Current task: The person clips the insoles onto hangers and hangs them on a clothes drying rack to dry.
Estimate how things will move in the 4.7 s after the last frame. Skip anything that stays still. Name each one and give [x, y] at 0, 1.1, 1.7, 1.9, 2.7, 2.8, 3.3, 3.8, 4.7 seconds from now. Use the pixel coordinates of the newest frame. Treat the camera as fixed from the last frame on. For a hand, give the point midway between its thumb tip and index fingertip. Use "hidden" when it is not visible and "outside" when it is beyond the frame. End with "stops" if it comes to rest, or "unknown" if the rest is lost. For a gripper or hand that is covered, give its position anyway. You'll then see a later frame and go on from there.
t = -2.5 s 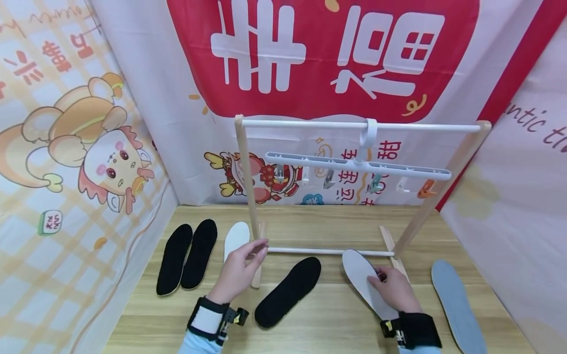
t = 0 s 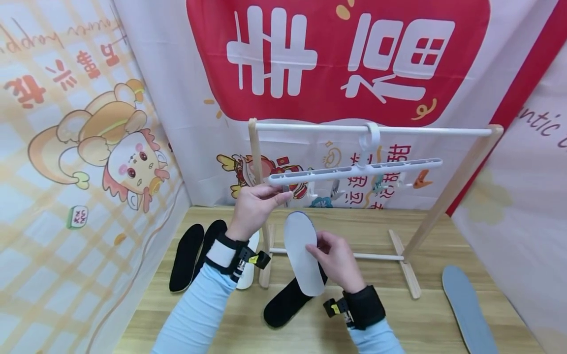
light gray insole: [303, 253] [293, 249] [291, 248] [291, 247] [288, 233] [288, 231] [284, 223] [284, 216] [284, 216]
left hand: [286, 191] [284, 194] [285, 195] [285, 194] [284, 192] [283, 192] [282, 191] [275, 194] [252, 248]
right hand: [303, 245] [295, 242] [293, 239] [293, 238] [292, 228] [291, 226] [297, 222] [321, 226] [384, 260]

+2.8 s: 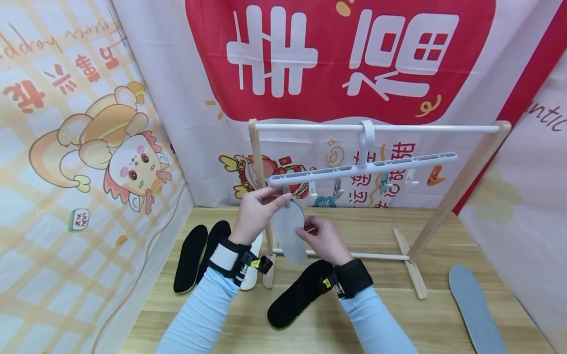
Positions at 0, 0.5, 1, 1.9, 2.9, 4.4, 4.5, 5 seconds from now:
light gray insole: [290, 232] [287, 225] [288, 212] stops
blue-gray insole: [475, 309] [475, 309] [475, 309] [475, 309] [475, 309] [469, 301] [467, 300] [444, 291]
left hand: [284, 193] [283, 192] [276, 195] [254, 249] [290, 300] [294, 303] [294, 302] [290, 297]
right hand: [293, 227] [299, 223] [323, 227] [388, 261] [473, 291] [476, 280] [474, 277] [452, 276]

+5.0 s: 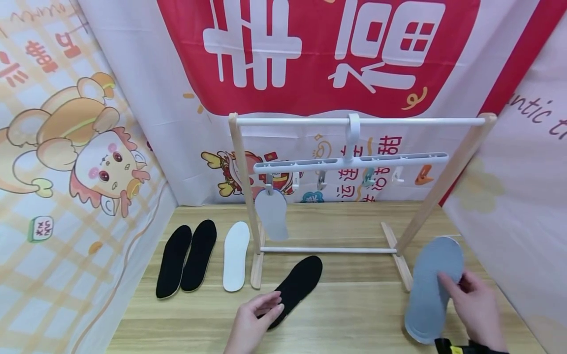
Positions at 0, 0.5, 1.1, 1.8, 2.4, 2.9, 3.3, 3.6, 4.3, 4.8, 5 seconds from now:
blue-gray insole: [433, 288] [394, 297] [376, 296] [362, 288] [345, 277] [327, 266] [315, 255] [312, 250] [306, 242] stops
left hand: [278, 298] [276, 290] [273, 256] [285, 202] [290, 179] stops
right hand: [439, 269] [398, 273] [377, 277] [362, 265] [344, 256] [325, 246] [314, 238] [311, 233] [305, 225] stops

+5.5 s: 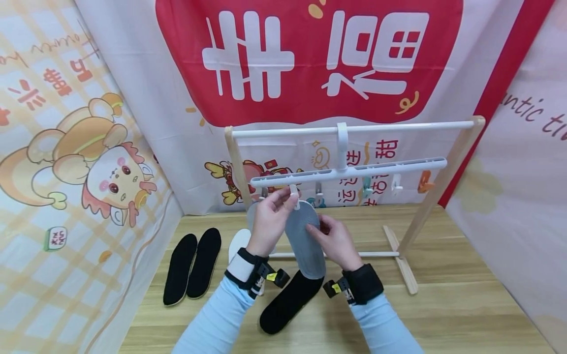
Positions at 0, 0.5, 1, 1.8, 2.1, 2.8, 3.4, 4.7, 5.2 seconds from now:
blue-gray insole: [305, 239] [307, 237] [296, 239] [282, 230] stops
black insole: [204, 263] [204, 263] [204, 263] [204, 263] [204, 263] [204, 263] [204, 263] [208, 257] [200, 250]
left hand: [290, 191] [284, 212] [276, 230] [259, 252] [243, 264] [213, 279] [194, 249] [202, 243] [189, 230]
right hand: [304, 223] [308, 221] [306, 223] [314, 230] [324, 241] [356, 270] [371, 279] [375, 281] [376, 267]

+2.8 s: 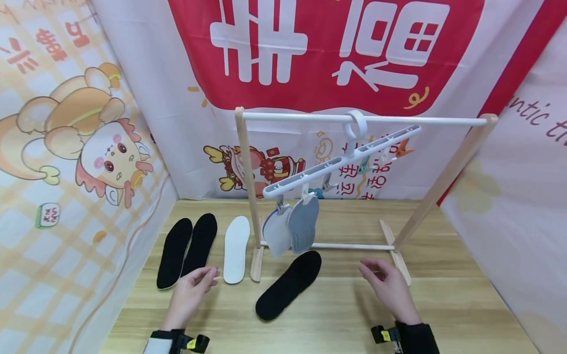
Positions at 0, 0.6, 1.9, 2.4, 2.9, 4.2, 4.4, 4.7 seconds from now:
black insole: [199, 245] [199, 245] [206, 245] [201, 237] [209, 239] [316, 263] [318, 255] [315, 248]
left hand: [211, 267] [191, 236] [198, 230] [187, 216] [190, 225] [303, 244] [306, 234] [303, 227]
right hand: [356, 263] [370, 272] [374, 274] [376, 261] [373, 231] [328, 177] [323, 177] [319, 178]

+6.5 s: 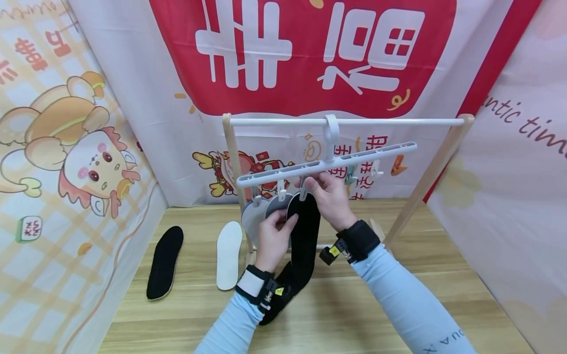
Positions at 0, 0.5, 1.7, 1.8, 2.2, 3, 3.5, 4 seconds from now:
black insole: [304, 232] [303, 227] [309, 216] stops
black insole: [290, 282] [290, 282] [290, 282] [290, 282] [290, 282] [290, 282] [290, 282] [305, 276]
left hand: [292, 214] [290, 211] [265, 232] [258, 234] [231, 251] [254, 281] [278, 280] [288, 276]
right hand: [298, 178] [297, 179] [310, 178] [314, 178] [333, 187] [358, 249] [361, 272] [364, 276]

